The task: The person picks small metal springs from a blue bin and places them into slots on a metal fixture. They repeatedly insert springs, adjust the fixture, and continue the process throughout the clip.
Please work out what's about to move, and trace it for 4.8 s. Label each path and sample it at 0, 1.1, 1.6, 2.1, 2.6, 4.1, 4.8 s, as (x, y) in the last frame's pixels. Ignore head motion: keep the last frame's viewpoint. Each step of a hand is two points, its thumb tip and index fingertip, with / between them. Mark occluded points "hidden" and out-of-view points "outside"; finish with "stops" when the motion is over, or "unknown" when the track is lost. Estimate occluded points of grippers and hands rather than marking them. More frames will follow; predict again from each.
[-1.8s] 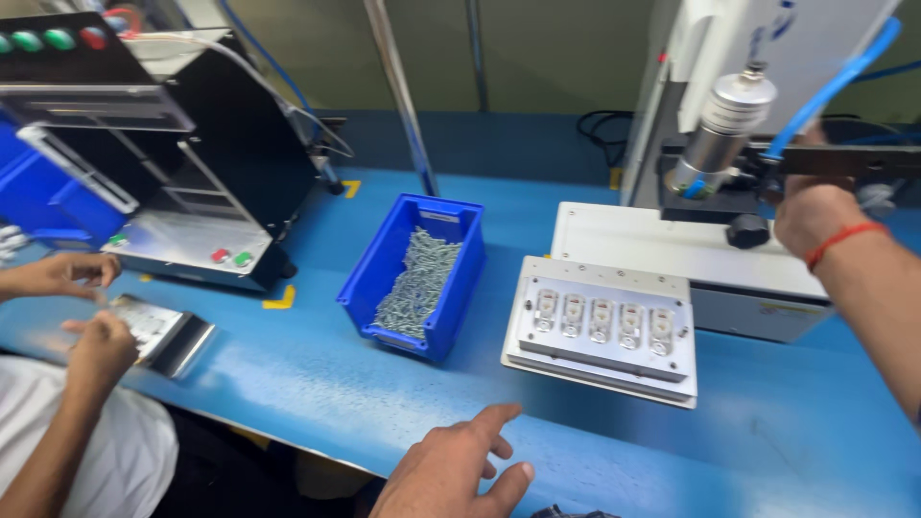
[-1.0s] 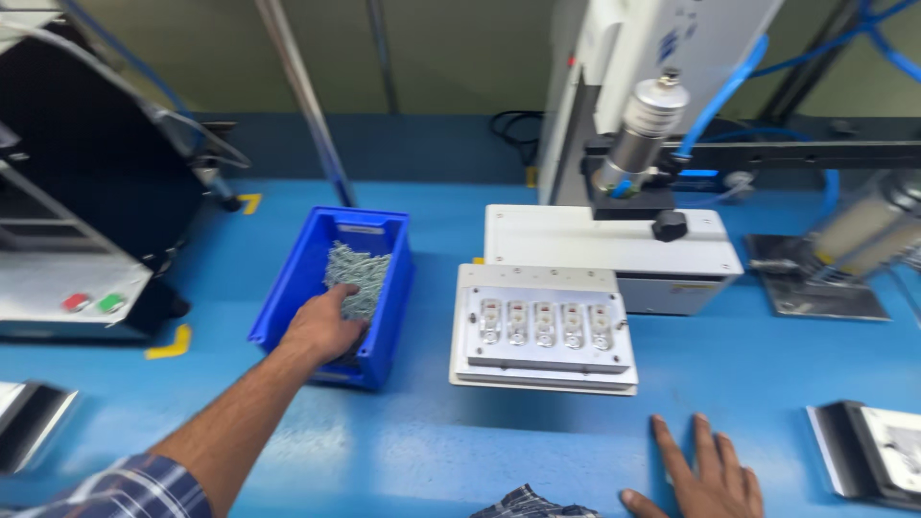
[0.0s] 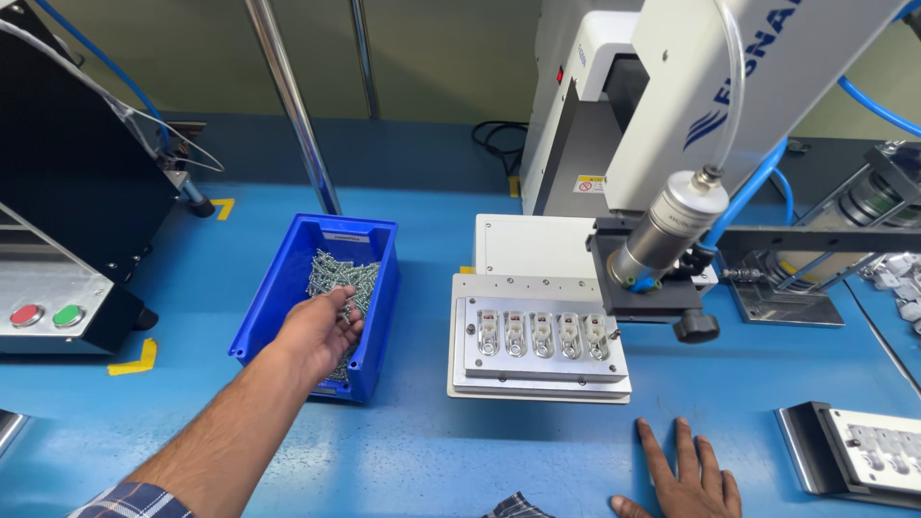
handful of small metal springs: (347, 311) (325, 296) (328, 291) (324, 298) (317, 324) (617, 317) (715, 330)
small metal spring: hidden hidden hidden hidden hidden (631, 309) (722, 314)
left hand: (342, 290)/(353, 291) (317, 272)/(333, 271) (322, 277)/(334, 280) (307, 272)/(321, 272) (310, 286)/(337, 283) (614, 311)/(635, 359) (705, 313)/(676, 347)
right hand: (613, 490)/(643, 429) (612, 488)/(640, 426) (614, 489)/(642, 429) (614, 491)/(643, 429) (684, 453)/(682, 439) (674, 312)/(657, 301) (744, 287)/(716, 297)

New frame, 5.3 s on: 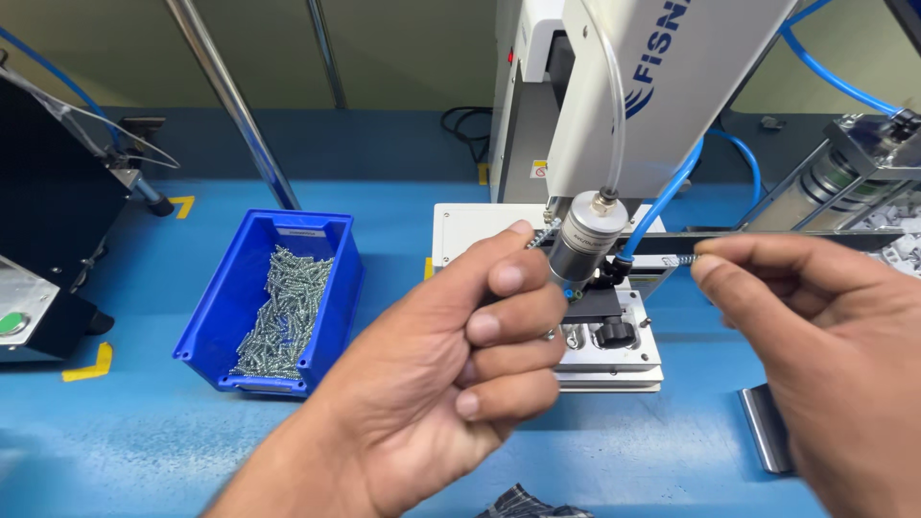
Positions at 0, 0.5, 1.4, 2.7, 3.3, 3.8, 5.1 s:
handful of small metal springs: (540, 239) (455, 301) hidden (416, 296) (412, 375) (409, 428) (381, 378)
small metal spring: hidden hidden hidden hidden (520, 334) (500, 311) hidden
left hand: (507, 231)/(494, 297) (428, 295)/(443, 345) (485, 267)/(502, 318) (394, 295)/(422, 346) (480, 339)/(494, 412) (422, 383)/(443, 391) (380, 384)/(399, 365)
right hand: (701, 274)/(700, 255) (631, 313)/(638, 306) (680, 312)/(669, 295) (642, 314)/(645, 294) (563, 354)/(552, 331) (509, 314)/(517, 309) (417, 388)/(419, 377)

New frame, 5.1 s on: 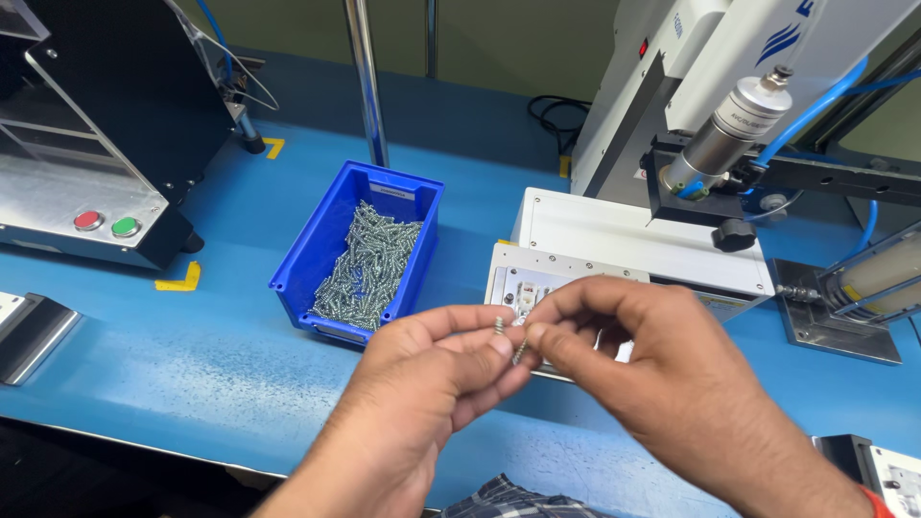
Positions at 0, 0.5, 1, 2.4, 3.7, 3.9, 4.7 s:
handful of small metal springs: (499, 329) (458, 312) (510, 346) (453, 375) (431, 390) (401, 401) (380, 422)
small metal spring: (521, 350) (555, 297) hidden hidden hidden hidden hidden
left hand: (504, 333)/(513, 322) (459, 320)/(462, 316) (503, 354)/(520, 356) (457, 374)/(473, 382) (434, 397)/(450, 385) (402, 411)/(419, 400) (382, 434)/(400, 421)
right hand: (541, 344)/(533, 336) (564, 304)/(568, 291) (531, 355)/(518, 334) (539, 286)/(542, 273) (574, 364)/(573, 270) (577, 359)/(579, 270) (592, 357)/(594, 274)

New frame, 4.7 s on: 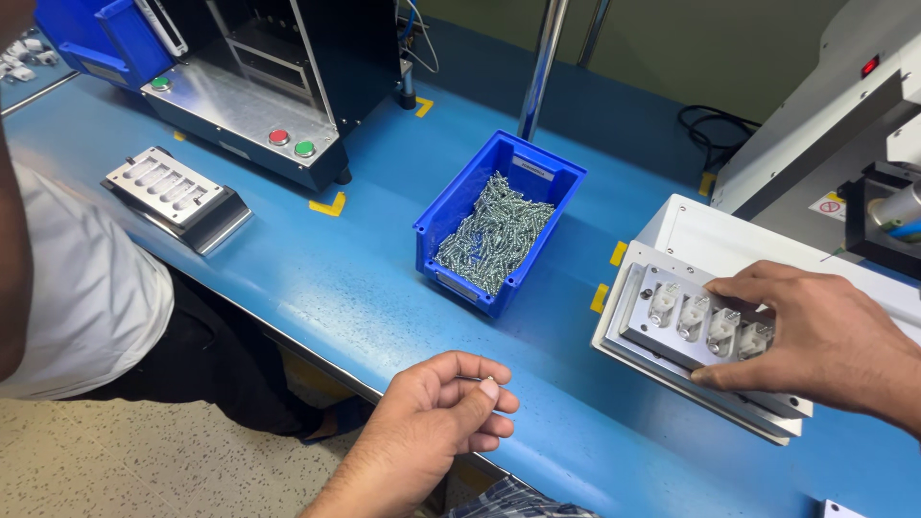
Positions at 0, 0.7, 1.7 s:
metal fixture plate with five slots: (721, 331) (506, 213) (493, 211)
left hand: (492, 389)/(506, 383) (512, 405)/(516, 399) (543, 389)/(548, 379)
right hand: (710, 382)/(730, 299) (488, 247)/(519, 202) (751, 455)/(778, 460)

